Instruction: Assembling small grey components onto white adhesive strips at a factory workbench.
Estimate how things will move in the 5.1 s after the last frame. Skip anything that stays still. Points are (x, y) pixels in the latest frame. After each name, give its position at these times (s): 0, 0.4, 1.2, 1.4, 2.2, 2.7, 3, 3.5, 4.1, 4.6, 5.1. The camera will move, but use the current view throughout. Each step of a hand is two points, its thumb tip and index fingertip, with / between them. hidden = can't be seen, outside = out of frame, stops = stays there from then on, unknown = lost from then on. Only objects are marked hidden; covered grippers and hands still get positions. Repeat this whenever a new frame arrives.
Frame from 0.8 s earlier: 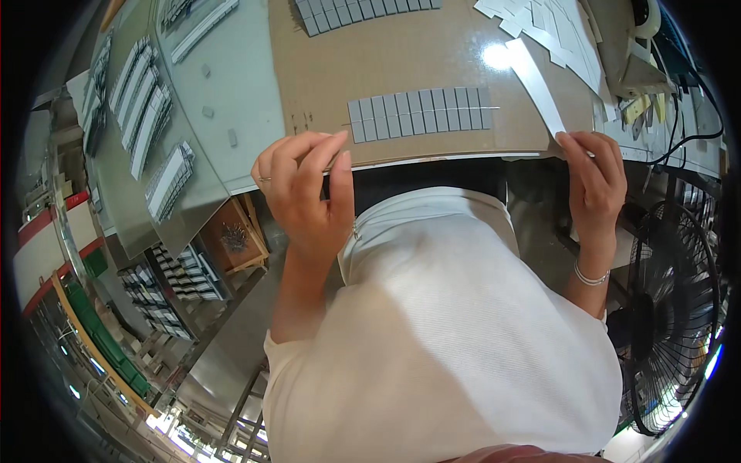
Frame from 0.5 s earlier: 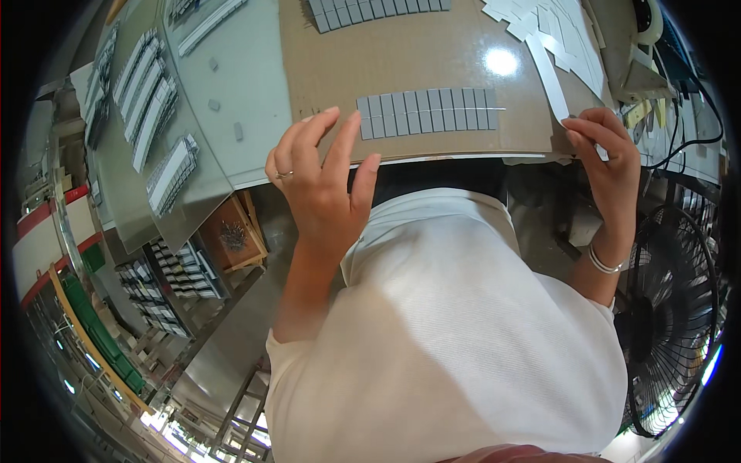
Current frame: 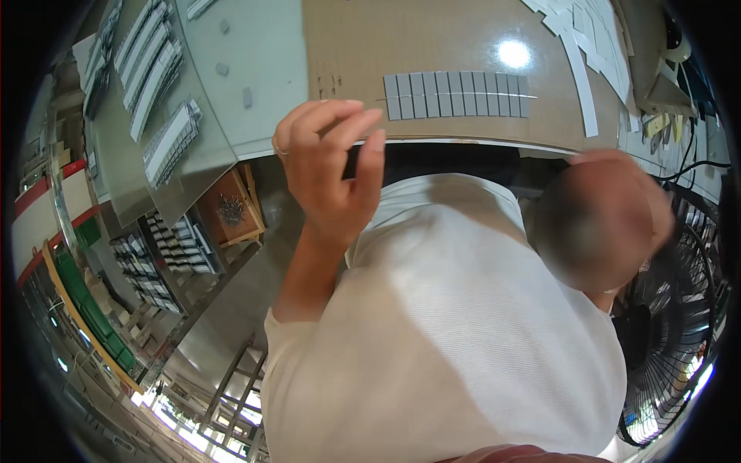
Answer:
white paper strip: (537, 137) (491, 195) (492, 193) (494, 195) (481, 100) (452, 98) stops
small piece of translucent tape: hidden hidden hidden hidden hidden hidden hidden hidden (665, 141) (602, 162) (475, 203)
left hand: (374, 135)/(373, 118) (408, 141)/(417, 131) (408, 138)/(418, 128) (410, 138)/(419, 128) (383, 133)/(382, 129) (384, 133)/(385, 124) (383, 133)/(387, 118) (362, 138)/(359, 112) (374, 136)/(361, 109) (378, 156)/(376, 131) (442, 206)/(449, 193)
right hand: (598, 195)/(593, 181) (476, 182)/(477, 177) (478, 187)/(476, 182) (480, 186)/(480, 181) (567, 102)/(553, 84) (528, 94)/(517, 84) (548, 93)/(537, 78) unknown

